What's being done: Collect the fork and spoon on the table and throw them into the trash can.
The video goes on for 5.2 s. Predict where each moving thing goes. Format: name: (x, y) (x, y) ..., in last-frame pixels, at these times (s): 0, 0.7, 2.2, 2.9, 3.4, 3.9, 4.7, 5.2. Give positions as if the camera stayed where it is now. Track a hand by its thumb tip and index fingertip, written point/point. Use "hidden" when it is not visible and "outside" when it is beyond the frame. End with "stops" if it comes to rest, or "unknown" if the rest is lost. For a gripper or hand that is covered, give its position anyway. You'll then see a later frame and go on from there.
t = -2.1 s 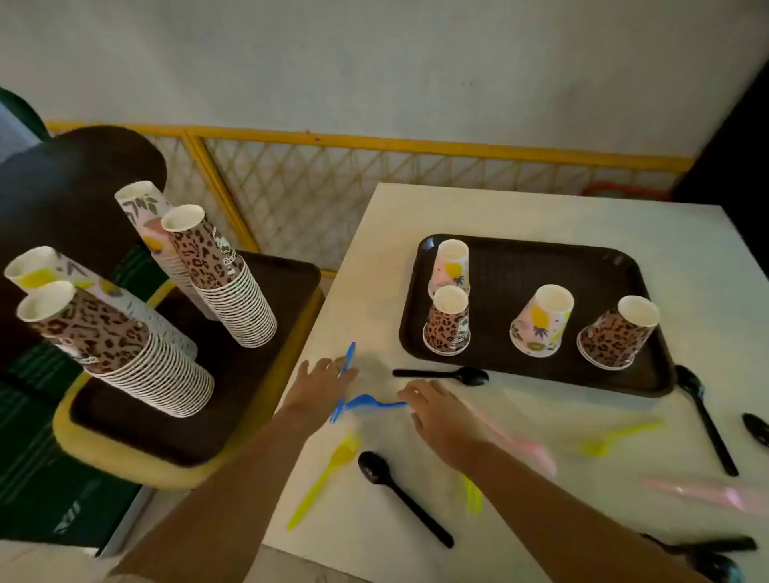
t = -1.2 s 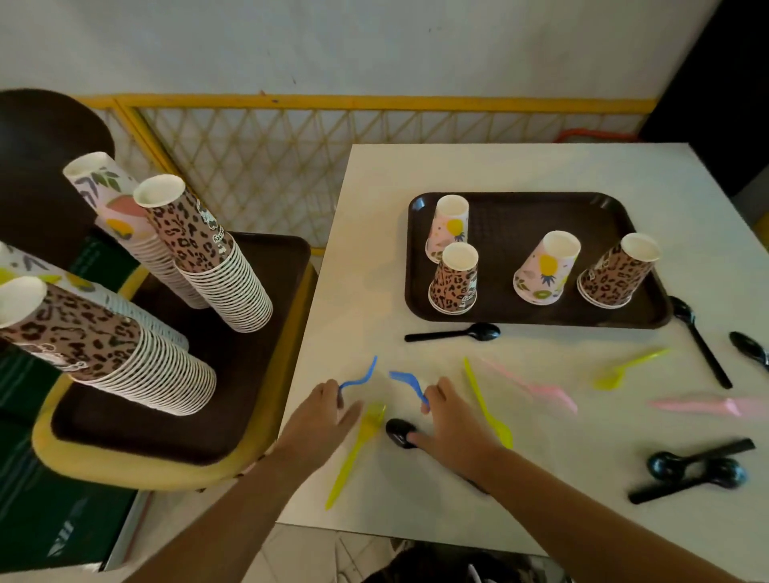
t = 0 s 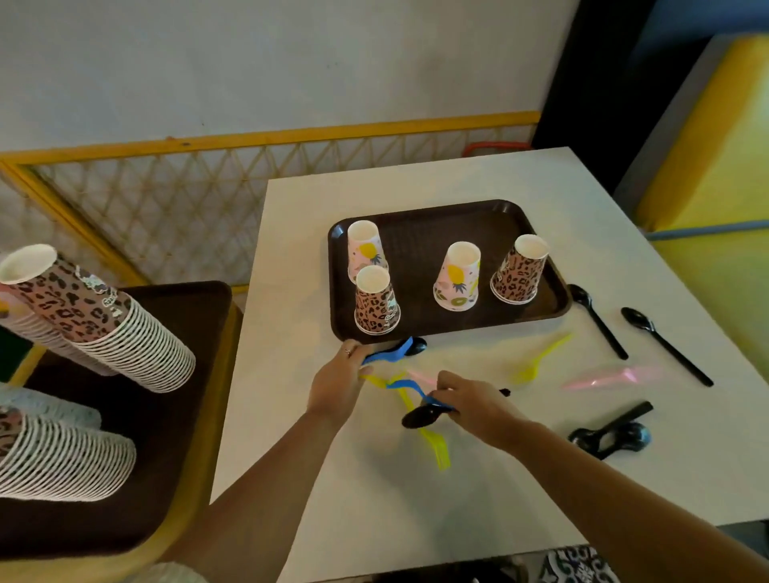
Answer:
blue plastic fork: (380, 356) (386, 379) (504, 329) (543, 343) (591, 326) (587, 332) (557, 305) (555, 307)
blue plastic fork: (418, 391) (385, 460) (583, 340) (565, 366) (601, 351) (595, 355) (569, 326) (569, 327)
yellow plastic fork: (373, 380) (377, 388) (516, 327) (554, 322) hidden hidden hidden hidden
black plastic spoon: (440, 409) (409, 465) (575, 344) hidden hidden hidden hidden hidden
black plastic spoon: (399, 350) (386, 371) hidden hidden hidden hidden hidden hidden
yellow plastic fork: (429, 436) (380, 491) (560, 343) (561, 318) hidden hidden hidden hidden
pink plastic fork: (428, 382) (428, 382) (561, 342) (615, 339) hidden hidden hidden hidden
black plastic spoon: (615, 446) (615, 446) (615, 446) (615, 446) (615, 446) (639, 466) (615, 434) hidden
black plastic spoon: (610, 426) (610, 426) (610, 426) (610, 426) (610, 426) (610, 426) (616, 431) (609, 358)
left hand: (366, 367)/(370, 343) (354, 373)/(359, 357) (527, 335)/(529, 352) (570, 329)/(574, 351) (607, 351)/(597, 369) (598, 359)/(588, 371) (563, 334)/(563, 338) (563, 334)/(567, 344)
right hand: (445, 404)/(426, 392) (432, 460)/(406, 458) (561, 364)/(559, 377) (574, 386)/(562, 372) (599, 433)/(620, 437) (647, 449)/(670, 440) (603, 436)/(584, 415) (619, 371)/(607, 360)

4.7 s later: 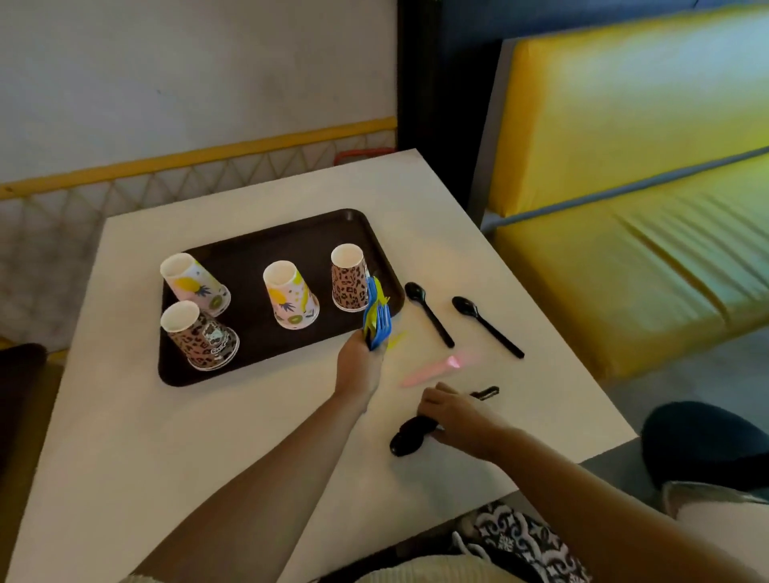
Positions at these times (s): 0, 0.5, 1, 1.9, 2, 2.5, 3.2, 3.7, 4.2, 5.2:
blue plastic fork: (373, 310) (365, 314) (356, 311) (329, 311) (332, 307) (375, 304) (409, 304) (434, 317) (558, 335) (727, 546)
blue plastic fork: (381, 329) (374, 332) (364, 331) (339, 331) (342, 327) (385, 322) (420, 322) (444, 339) (569, 362) (731, 547)
black plastic spoon: (439, 421) (431, 351) (444, 382) (378, 371) (383, 361) hidden hidden hidden hidden hidden
pink plastic fork: (437, 369) (437, 369) hidden hidden hidden hidden hidden hidden (611, 349) (763, 565)
yellow plastic fork: (394, 341) (394, 341) (394, 341) (360, 381) (364, 366) (417, 310) (449, 303) (472, 335) (582, 348) (736, 575)
black plastic spoon: (429, 314) (429, 314) (429, 314) (429, 314) (429, 314) (424, 299) (459, 288) (478, 318) (620, 347) (765, 572)
black plastic spoon: (487, 326) (487, 326) (487, 326) (487, 326) (487, 326) (487, 326) (462, 298) (484, 328) hidden hidden
left hand: (382, 337)/(382, 341) (378, 338)/(377, 348) (367, 335)/(364, 342) (344, 335)/(344, 338) (348, 329)/(349, 330) (392, 327)/(394, 332) (427, 323)/(425, 335) (450, 338)/(443, 349) (568, 372)/(568, 373) (746, 563)/(740, 570)
right hand: (427, 429)/(414, 411) (439, 363)/(433, 353) (442, 393)/(448, 362) (379, 375)/(370, 362) (383, 368)/(381, 353) (433, 322)/(440, 304) (474, 312)/(474, 305) (497, 342)/(498, 333) (609, 372)/(614, 359) (746, 560)/(730, 560)

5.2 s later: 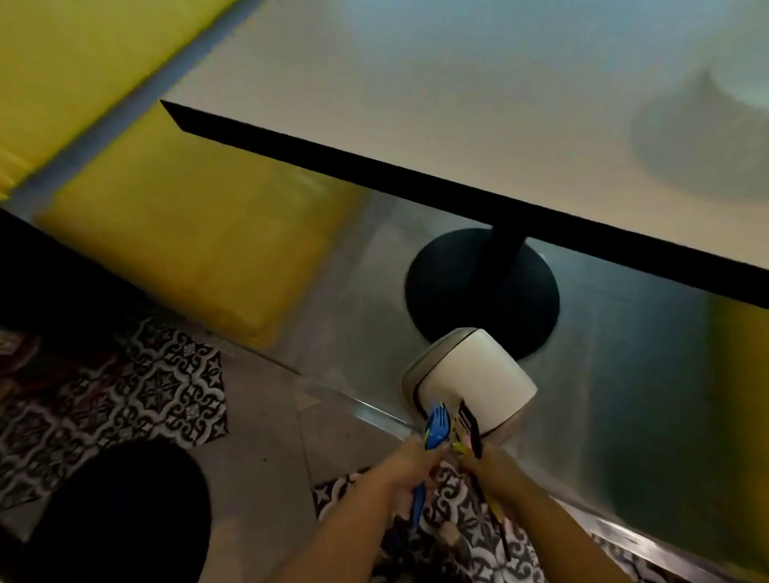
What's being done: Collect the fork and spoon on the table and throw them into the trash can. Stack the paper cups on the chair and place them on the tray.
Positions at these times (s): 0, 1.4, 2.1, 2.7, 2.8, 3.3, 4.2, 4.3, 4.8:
left hand: (450, 441)/(451, 452) (320, 414)/(316, 393) unknown
right hand: (446, 443)/(444, 443) (344, 412)/(339, 386) unknown

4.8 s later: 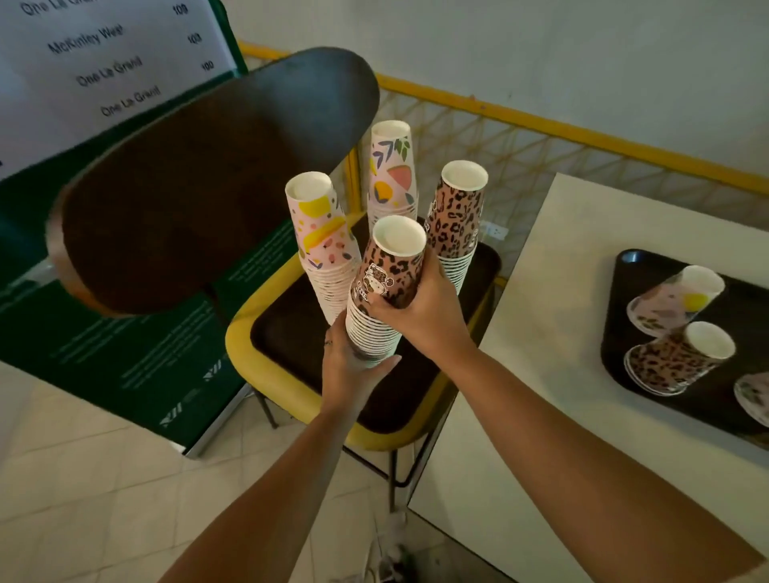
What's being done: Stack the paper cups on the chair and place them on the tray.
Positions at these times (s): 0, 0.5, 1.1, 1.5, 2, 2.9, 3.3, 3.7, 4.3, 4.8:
tall stack of leopard-print paper cups: (383, 292) (416, 293) (643, 331) outside outside outside outside outside outside outside
left hand: (402, 359)/(351, 306) (414, 368)/(373, 312) (614, 449)/(584, 356) outside outside outside outside outside outside outside
right hand: (363, 297)/(406, 235) (398, 296)/(447, 237) (652, 339)/(724, 275) outside outside outside outside outside outside outside

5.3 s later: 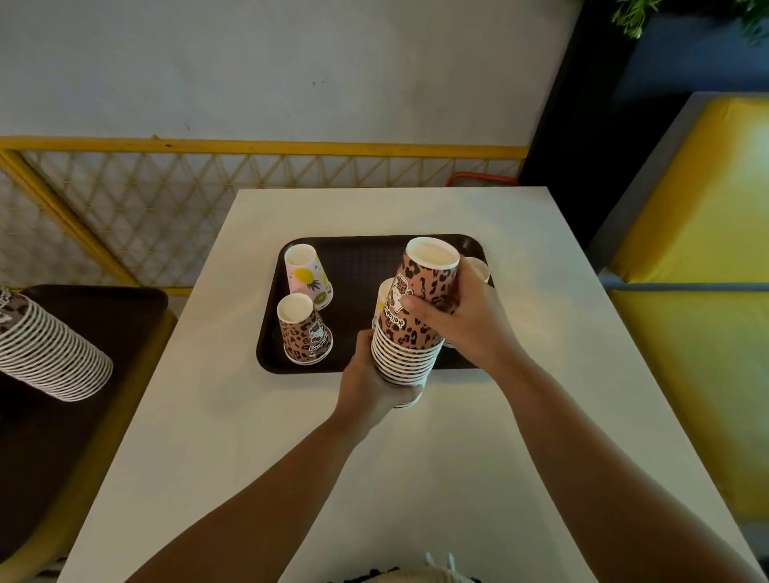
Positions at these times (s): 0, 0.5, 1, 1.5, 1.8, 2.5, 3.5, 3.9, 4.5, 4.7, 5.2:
tall stack of leopard-print paper cups: (413, 320) (413, 354) (411, 331) (411, 325) (411, 323) (401, 337) (409, 318) (419, 318) (420, 331) (420, 330) (416, 325)
few nested leopard-print paper cups: hidden (448, 277) (503, 224) (466, 281) (466, 281) hidden hidden hidden hidden hidden hidden
few nested leopard-print paper cups: hidden hidden hidden hidden hidden (434, 254) (474, 276) (474, 276) (474, 276) (474, 276) hidden
few nested leopard-print paper cups: hidden hidden hidden hidden hidden hidden hidden hidden (512, 179) (494, 215) (477, 261)
left hand: (424, 392)/(387, 333) (431, 393)/(394, 335) (426, 389)/(388, 333) (428, 383)/(390, 328) (429, 382)/(390, 329) (425, 378)/(386, 327) (431, 371)/(392, 319) (439, 374)/(399, 317) stops
right hand: (401, 298)/(426, 251) (437, 261)/(459, 237) (487, 217)/(526, 197) (470, 244)/(479, 224) (399, 302)/(426, 260) (430, 243)/(450, 222) (398, 309)/(422, 255) (407, 309)/(429, 260) (500, 184)/(535, 148) (477, 217)/(513, 183) (414, 306)/(446, 255)

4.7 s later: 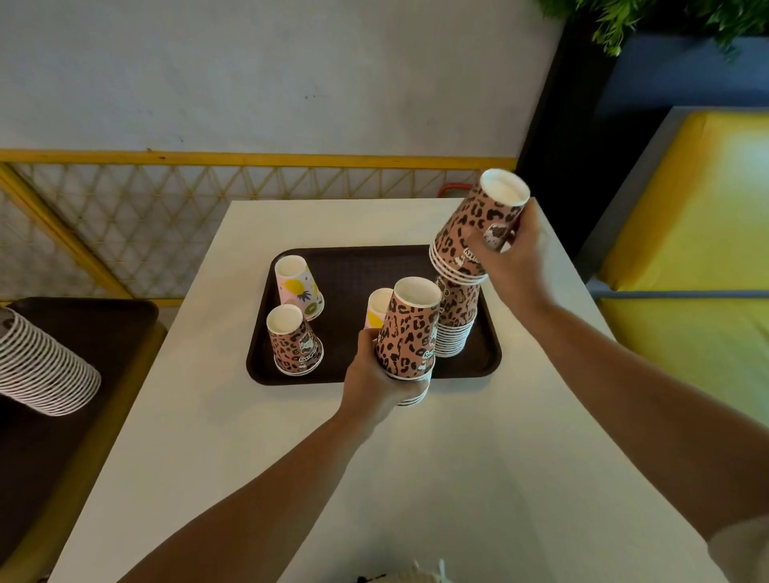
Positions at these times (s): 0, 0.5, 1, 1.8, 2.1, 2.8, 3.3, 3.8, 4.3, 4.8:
tall stack of leopard-print paper cups: (408, 340) (404, 336) (403, 362) (406, 337) (406, 332) (409, 357) (410, 334) (411, 328) (416, 319) (428, 277)
few nested leopard-print paper cups: (478, 227) (461, 272) (461, 272) hidden hidden hidden hidden hidden hidden hidden
few nested leopard-print paper cups: hidden hidden (408, 308) (458, 268) (458, 268) (458, 268) (458, 268) hidden hidden hidden
few nested leopard-print paper cups: hidden hidden hidden hidden hidden (420, 288) (506, 183) (467, 261) stops
left hand: (430, 384)/(389, 331) (426, 380)/(388, 330) (428, 386)/(386, 328) (429, 380)/(388, 326) (427, 376)/(387, 324) (433, 383)/(393, 326) (428, 379)/(390, 325) (430, 374)/(393, 322) (436, 380)/(407, 313) (442, 334)/(408, 273)
right hand: (461, 229)/(497, 196) (401, 316)/(432, 266) (402, 305)/(425, 265) (453, 226)/(499, 188) (439, 264)/(475, 237) (400, 292)/(427, 252) (475, 189)/(524, 158) (447, 257)/(493, 221) (389, 326)/(426, 279) (496, 131)/(556, 97)

